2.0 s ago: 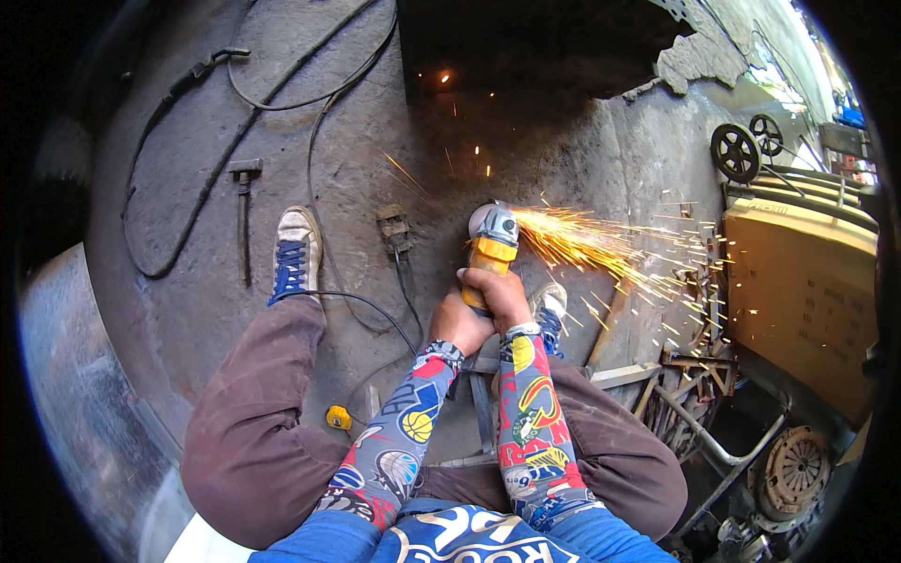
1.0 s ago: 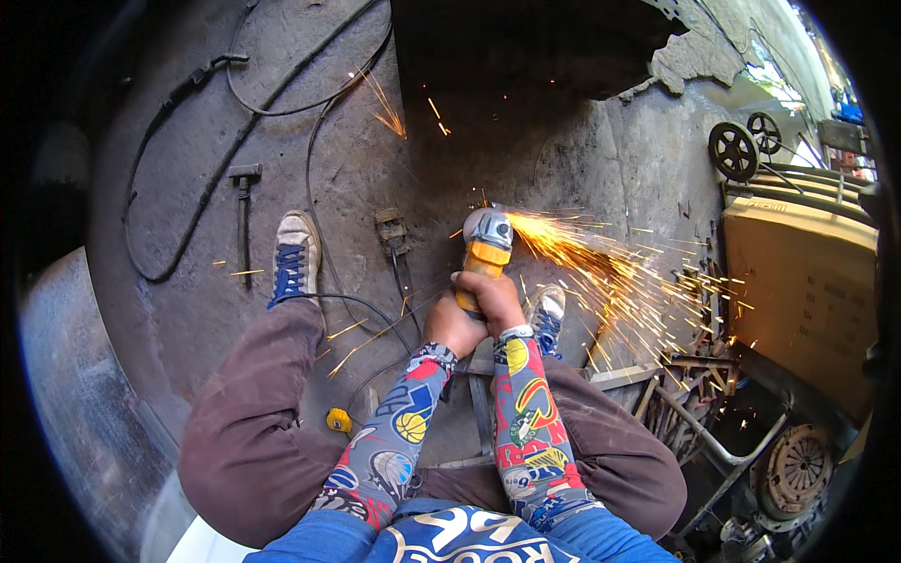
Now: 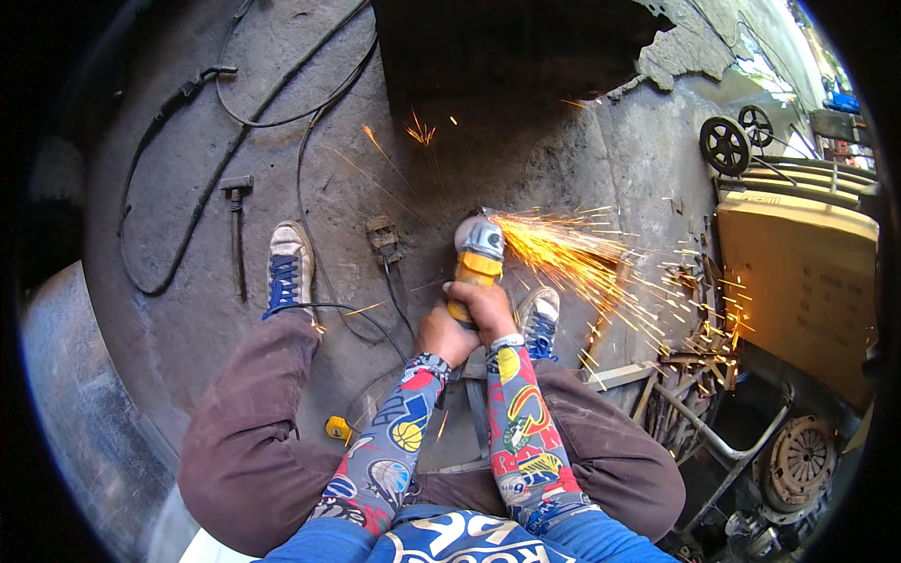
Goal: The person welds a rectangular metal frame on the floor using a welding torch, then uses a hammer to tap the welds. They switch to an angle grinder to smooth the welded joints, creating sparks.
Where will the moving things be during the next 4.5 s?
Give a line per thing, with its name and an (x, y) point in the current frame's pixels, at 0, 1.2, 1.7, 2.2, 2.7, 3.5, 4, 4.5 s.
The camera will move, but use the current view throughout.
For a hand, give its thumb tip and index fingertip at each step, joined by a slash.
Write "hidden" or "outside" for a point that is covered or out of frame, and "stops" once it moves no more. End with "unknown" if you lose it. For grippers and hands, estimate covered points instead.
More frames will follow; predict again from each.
yellow angle grinder: (477, 263) (512, 264) stops
left hand: (486, 324)/(458, 304) (523, 323)/(498, 308) (517, 319)/(495, 302) (518, 322)/(494, 301) (522, 321)/(495, 299) (518, 320)/(490, 299) stops
right hand: (448, 285)/(457, 279) (488, 283)/(496, 280) stops

